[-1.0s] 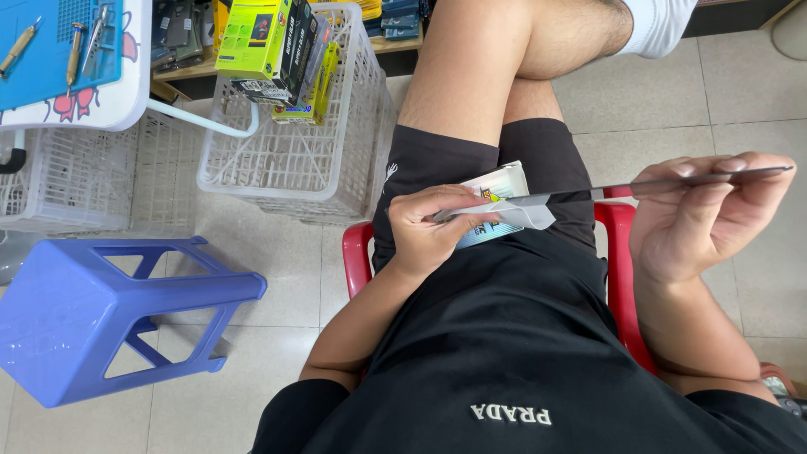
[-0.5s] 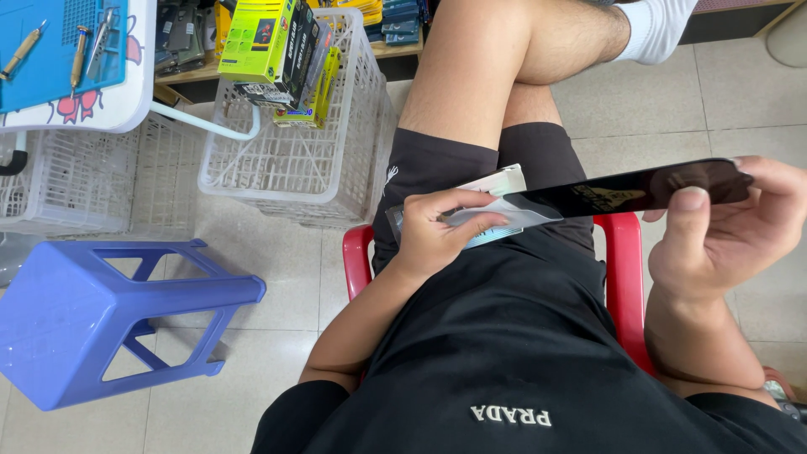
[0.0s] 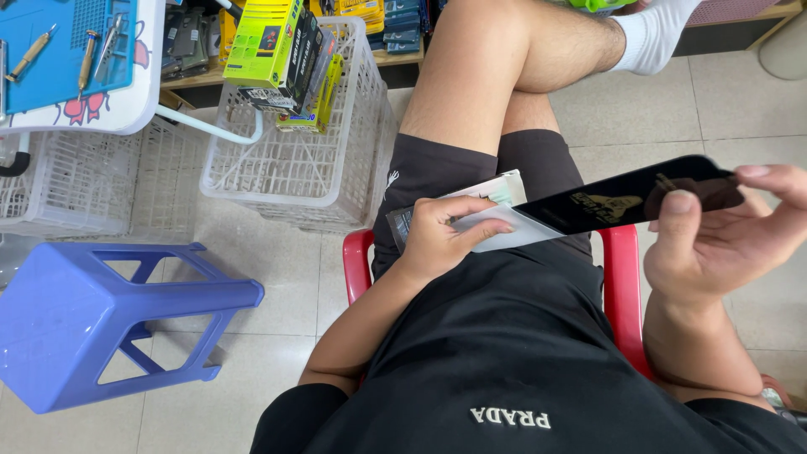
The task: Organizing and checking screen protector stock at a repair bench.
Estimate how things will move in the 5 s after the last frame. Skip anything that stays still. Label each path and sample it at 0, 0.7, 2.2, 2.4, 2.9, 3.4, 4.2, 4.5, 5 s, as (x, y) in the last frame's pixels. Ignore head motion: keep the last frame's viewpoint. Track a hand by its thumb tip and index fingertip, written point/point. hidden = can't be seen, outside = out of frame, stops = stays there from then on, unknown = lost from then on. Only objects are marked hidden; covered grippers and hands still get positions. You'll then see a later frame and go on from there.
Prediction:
black glass screen protector: (605, 204) (542, 203) hidden hidden hidden hidden hidden hidden hidden
translucent white protective sleeve: (502, 227) (501, 223) (616, 204) (625, 247) (552, 234) (501, 206) hidden hidden hidden
black screen protector box labeled 12-12 Pro: (489, 197) (481, 197) (487, 214) (484, 211) (491, 212) (484, 208) (483, 206) (483, 206) (503, 180)
left hand: (505, 227)/(506, 217) (498, 222)/(500, 210) (498, 236)/(496, 161) (497, 230)/(476, 175) (505, 237)/(494, 189) (507, 239)/(479, 176) (510, 236)/(481, 187) (512, 237)/(471, 172) (519, 214)/(490, 147)
right hand: (674, 193)/(740, 175) (566, 207)/(584, 195) (662, 204)/(716, 200) (680, 255)/(770, 236) (590, 246)/(640, 219) (508, 235)/(512, 204) (510, 249)/(486, 195) (505, 257)/(487, 186) (563, 220)/(520, 164)

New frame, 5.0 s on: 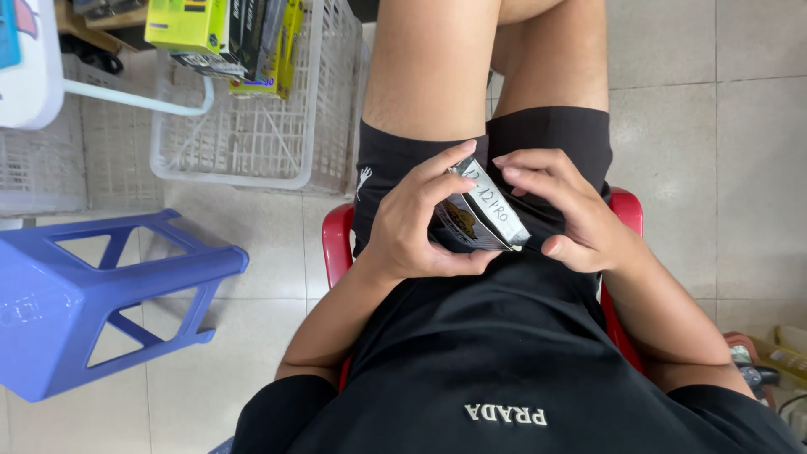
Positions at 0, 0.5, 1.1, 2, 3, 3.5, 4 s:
black screen protector box labeled 12-12 Pro: (479, 209) (500, 128) outside outside hidden hidden hidden
left hand: (498, 241)/(464, 176) (498, 137)/(472, 56) outside outside outside outside outside
right hand: (546, 262)/(501, 183) (516, 162)/(515, 121) outside outside outside outside unknown

